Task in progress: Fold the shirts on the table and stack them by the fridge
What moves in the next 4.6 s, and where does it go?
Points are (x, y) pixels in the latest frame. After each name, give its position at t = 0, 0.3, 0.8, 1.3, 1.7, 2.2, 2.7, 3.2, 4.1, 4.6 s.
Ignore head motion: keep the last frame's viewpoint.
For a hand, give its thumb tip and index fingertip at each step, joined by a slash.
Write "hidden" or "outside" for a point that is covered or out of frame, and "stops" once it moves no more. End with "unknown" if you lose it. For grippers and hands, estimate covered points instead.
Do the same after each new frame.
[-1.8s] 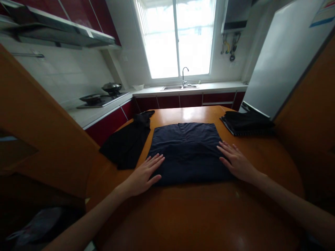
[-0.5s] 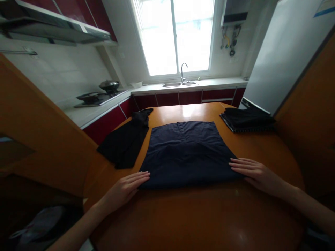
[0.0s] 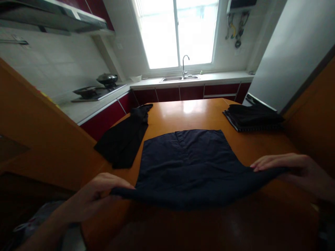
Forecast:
navy blue shirt: (187, 169) (185, 152) (184, 148) (185, 147) (186, 147) (185, 147) (186, 147) (186, 147) (186, 148) (184, 149)
left hand: (121, 193)/(133, 190) (138, 144)/(141, 148) (154, 135)/(153, 138) (172, 136)/(173, 128) (183, 144)/(184, 135) (164, 139)/(161, 133) (186, 149)/(186, 140) (187, 151)/(185, 141) (187, 150)/(185, 141) (183, 155)/(186, 145)
right hand: (273, 175)/(260, 172) (238, 129)/(237, 130) (212, 125)/(212, 126) (195, 129)/(193, 122) (184, 142)/(183, 134) (206, 133)/(208, 126) (189, 149)/(187, 140) (189, 149)/(189, 141) (191, 150)/(191, 142) (194, 151)/(191, 145)

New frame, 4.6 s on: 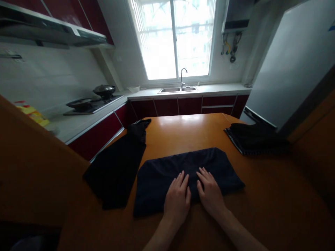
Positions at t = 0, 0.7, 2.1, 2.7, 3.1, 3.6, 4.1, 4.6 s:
left hand: (187, 188)/(190, 174) (187, 188)/(190, 175) (189, 186)/(189, 172) (189, 185)/(189, 171) (189, 185)/(189, 171) (189, 173)/(187, 161) (181, 166)/(178, 156) (167, 166)/(162, 157)
right hand: (200, 181)/(195, 172) (199, 183)/(195, 173) (194, 181)/(191, 169) (223, 165)/(232, 157) (198, 161)/(200, 151) (201, 156)/(201, 146) (190, 162)/(189, 153) (190, 162)/(190, 153)

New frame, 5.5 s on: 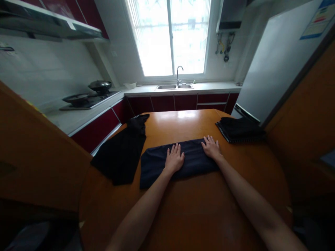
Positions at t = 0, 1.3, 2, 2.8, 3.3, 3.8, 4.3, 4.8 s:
navy blue shirt: (181, 160) (181, 161) (182, 156) (183, 157) (181, 157) (182, 158) (166, 165) (168, 161)
left hand: (183, 153)/(180, 145) (183, 153)/(180, 145) (182, 154)/(181, 145) (187, 158)/(185, 149) (187, 161)/(184, 151) (183, 147)/(181, 140) (160, 149)/(153, 143) (160, 152)/(157, 141)

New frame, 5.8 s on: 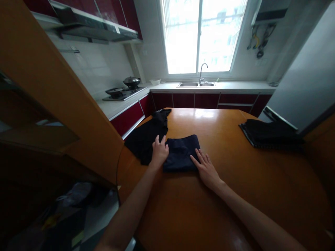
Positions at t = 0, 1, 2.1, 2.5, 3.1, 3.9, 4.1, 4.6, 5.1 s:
left hand: (172, 145)/(170, 135) (197, 171)/(203, 155) (162, 171)/(175, 159) (196, 148)/(196, 143) (196, 152)/(196, 143) stops
right hand: (204, 167)/(191, 155) (204, 168)/(203, 153) (204, 169)/(192, 156) (203, 168)/(193, 155) (199, 171)/(197, 158) (191, 134)/(189, 135) (192, 134)/(191, 136) (195, 132)/(194, 129) (190, 146)/(192, 138)

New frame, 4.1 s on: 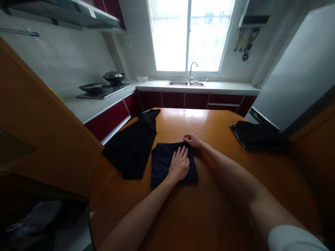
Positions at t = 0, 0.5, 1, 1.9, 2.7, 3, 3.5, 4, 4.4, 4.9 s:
right hand: (183, 139)/(182, 141) (186, 136)/(185, 133) (182, 153)/(184, 143) (182, 163)/(182, 153) (194, 177)/(192, 160) (195, 176)/(192, 159) (198, 179)/(184, 166) (197, 182)/(182, 172) (194, 181)/(185, 178) (196, 165)/(196, 158)

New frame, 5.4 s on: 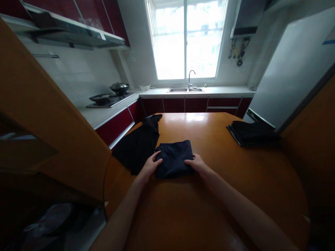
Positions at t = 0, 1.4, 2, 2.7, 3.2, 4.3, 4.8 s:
navy blue shirt: (174, 159) (252, 124) (253, 126) stops
left hand: (164, 158)/(161, 151) (246, 121)/(236, 113) unknown
right hand: (184, 161)/(185, 157) (266, 122)/(270, 119) unknown

